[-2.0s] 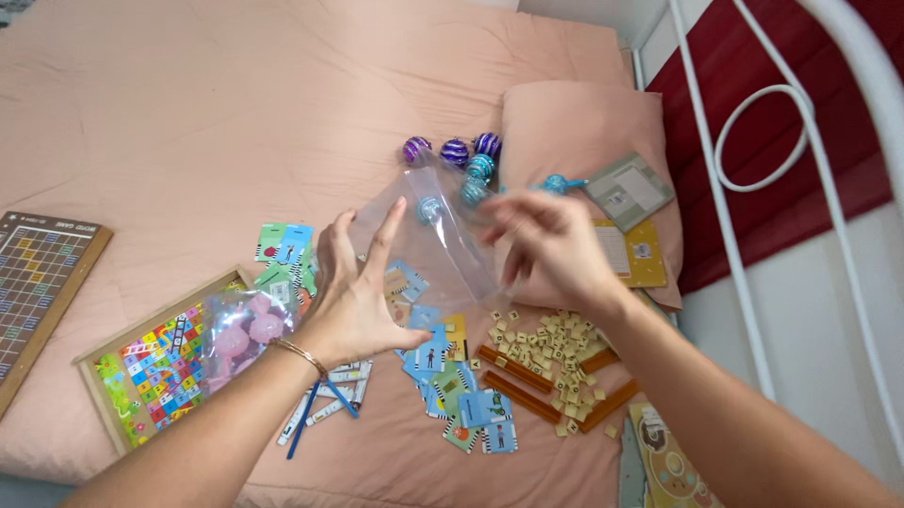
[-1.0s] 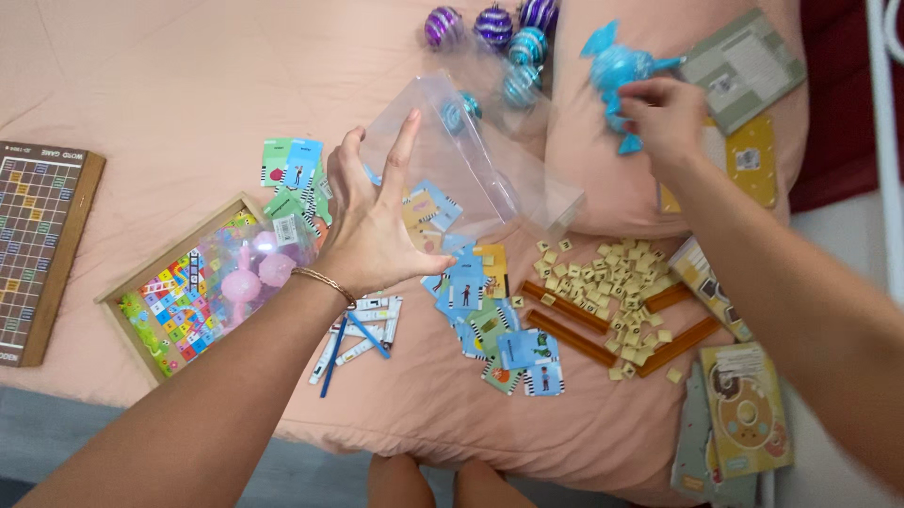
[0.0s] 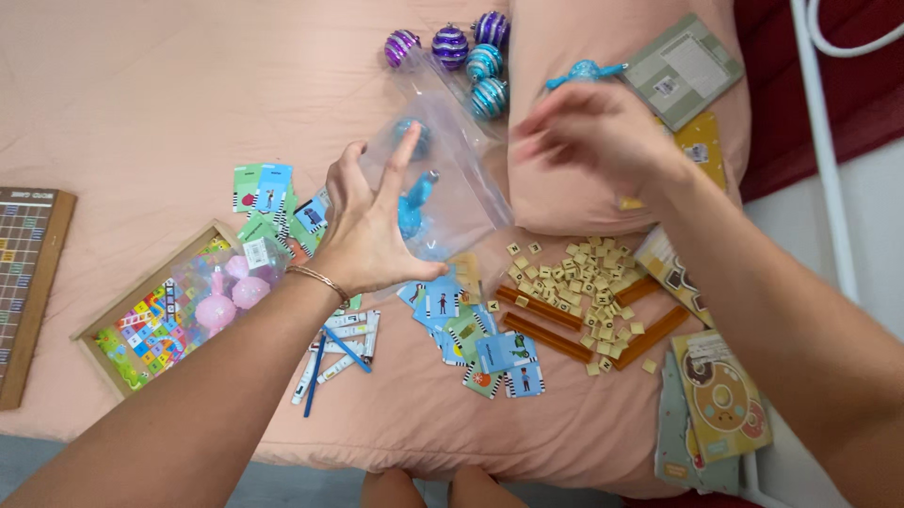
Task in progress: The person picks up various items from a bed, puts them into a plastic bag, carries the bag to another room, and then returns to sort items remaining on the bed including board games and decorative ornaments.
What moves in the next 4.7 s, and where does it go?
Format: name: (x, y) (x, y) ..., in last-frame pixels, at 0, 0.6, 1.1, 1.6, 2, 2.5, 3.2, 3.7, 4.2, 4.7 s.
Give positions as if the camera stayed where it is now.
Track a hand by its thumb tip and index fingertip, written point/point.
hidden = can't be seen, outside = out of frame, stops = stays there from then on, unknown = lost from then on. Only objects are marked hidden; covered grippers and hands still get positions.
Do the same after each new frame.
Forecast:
clear plastic box: (428, 181) (427, 173) (433, 174) (459, 186) (424, 153) (406, 165) (398, 110) (423, 174) (394, 285) (334, 331)
blue candy-shaped ornament: (410, 214) (409, 220) (424, 226) (454, 231) (414, 203) (401, 213) (390, 182) (399, 266) (370, 354) (337, 393)
blue candy-shaped ornament: (577, 126) (588, 119) (549, 169) (461, 183) (407, 159) (392, 180) (384, 121) (415, 146) (334, 186) (308, 226)
blue candy-shaped ornament: (585, 73) (585, 73) (585, 73) (585, 73) (578, 73) (568, 71) (530, 63) (527, 179) (465, 264) (458, 278)
left hand: (441, 274)/(414, 125) (434, 263)/(409, 124) (439, 268)/(443, 124) (470, 272)/(478, 124) (433, 238)/(419, 98) (422, 242)/(397, 118) (415, 228)/(400, 32) (423, 317)/(431, 49) (402, 401)/(439, 180) (371, 447)/(393, 242)
right hand: (544, 136)/(531, 134) (583, 157)/(582, 148) (604, 204)/(590, 200) (509, 187)/(495, 185) (558, 86)/(559, 74) unknown

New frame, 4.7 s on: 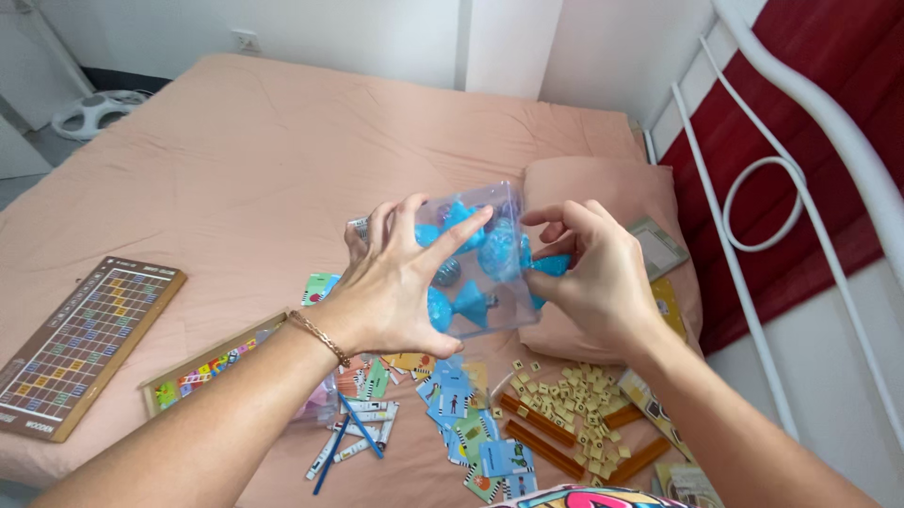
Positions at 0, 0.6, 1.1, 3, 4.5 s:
clear plastic box: (452, 261) (397, 213) (376, 211) (340, 252) (175, 406)
blue candy-shaped ornament: (438, 308) (379, 268) (362, 268) (319, 320) (144, 446)
blue candy-shaped ornament: (435, 237) (367, 208) (336, 177) (297, 271) (154, 400)
blue candy-shaped ornament: (503, 254) (453, 183) (371, 201) (326, 252) (156, 397)
left hand: (445, 352)/(488, 215) (400, 320)/(417, 154) (389, 317)/(403, 154) (354, 366)/(348, 193) (107, 402)/(131, 392)
right hand: (532, 279)/(531, 227) (482, 225)/(493, 143) (446, 216)/(459, 118) unknown

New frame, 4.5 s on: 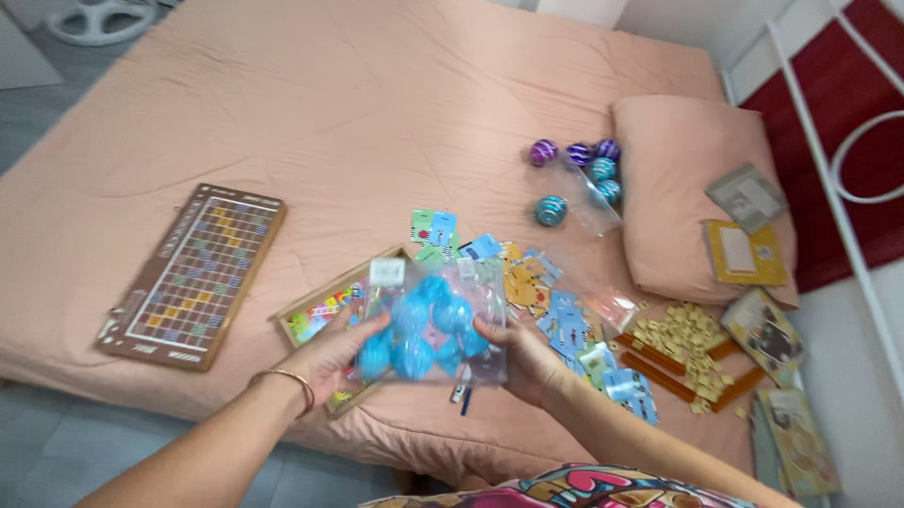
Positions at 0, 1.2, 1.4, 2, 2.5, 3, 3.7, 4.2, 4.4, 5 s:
clear plastic box: (431, 322) (464, 294) (462, 279) (455, 278) (434, 234) (361, 220) (268, 223) (195, 129) (184, 103) (93, 81)
blue candy-shaped ornament: (411, 356) (458, 306) (457, 293) (452, 292) (427, 251) (360, 249) (263, 254) (192, 155) (188, 125) (82, 102)
blue candy-shaped ornament: (411, 315) (472, 277) (462, 262) (447, 261) (430, 214) (343, 186) (257, 186) (174, 90) (165, 57) (90, 34)
blue candy-shaped ornament: (452, 313) (496, 296) (488, 297) (478, 283) (460, 246) (412, 223) (335, 241) (253, 148) (243, 123) (165, 106)
clear box of pink candy ornaments: (435, 343) (435, 343) (433, 307) (456, 325) (439, 289) (369, 267) (301, 276) (254, 208) (241, 193) (178, 183)
left hand: (391, 315)/(364, 305) (391, 293)/(366, 277) (412, 260)/(386, 249) (425, 254)/(417, 271) (398, 198)/(442, 223) (321, 210)/(358, 214) (114, 170)/(253, 195) (30, 81)/(170, 138) (36, 68)/(155, 147) (93, 104)/(137, 94)
right hand: (479, 320)/(467, 311) (495, 257)/(494, 255) (478, 239)/(478, 230) (500, 257)/(479, 271) (495, 221)/(447, 240) (451, 163)/(386, 184) (371, 177)/(307, 210) (259, 84)/(235, 116) (245, 55)/(217, 95) outside

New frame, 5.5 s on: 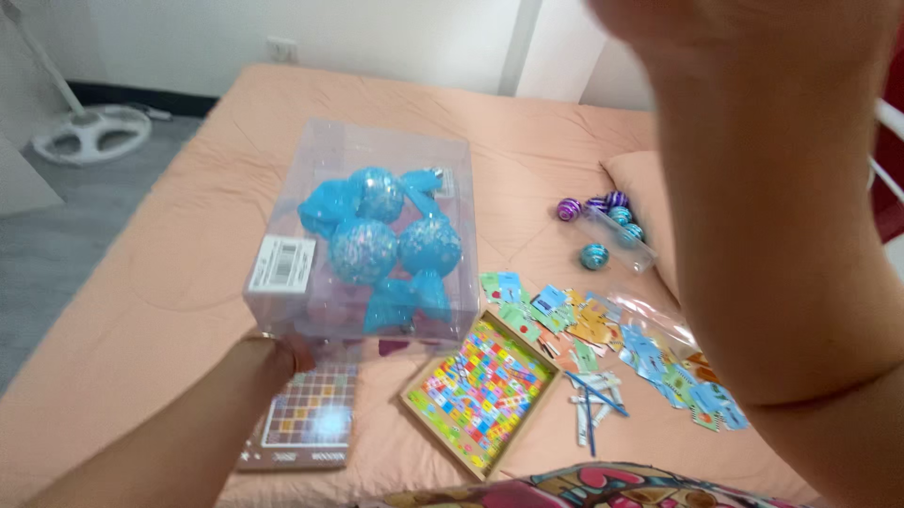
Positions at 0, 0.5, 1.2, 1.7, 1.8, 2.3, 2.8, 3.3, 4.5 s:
clear plastic box: (370, 233) (287, 241) (95, 290) outside outside outside outside outside hidden
blue candy-shaped ornament: (363, 251) (274, 257) (81, 301) outside outside outside outside outside hidden
blue candy-shaped ornament: (374, 195) (285, 198) (71, 229) outside outside outside outside outside hidden
blue candy-shaped ornament: (428, 247) (350, 237) (177, 250) (37, 258) outside outside outside outside hidden
clear box of pink candy ornaments: (360, 308) (302, 318) (160, 358) outside outside outside outside outside hidden
translucent tan plastic piece: hidden (499, 146) (443, 342) (347, 313) (347, 313) hidden hidden hidden hidden
left hand: (342, 253)/(386, 262) (291, 291)/(324, 246) (109, 325)/(156, 301) outside outside outside outside outside unknown
right hand: (564, 20)/(572, 44) (538, 122)/(542, 151) (475, 347)/(468, 337) (140, 175)/(140, 182) (1, 123)/(18, 143) outside outside outside unknown

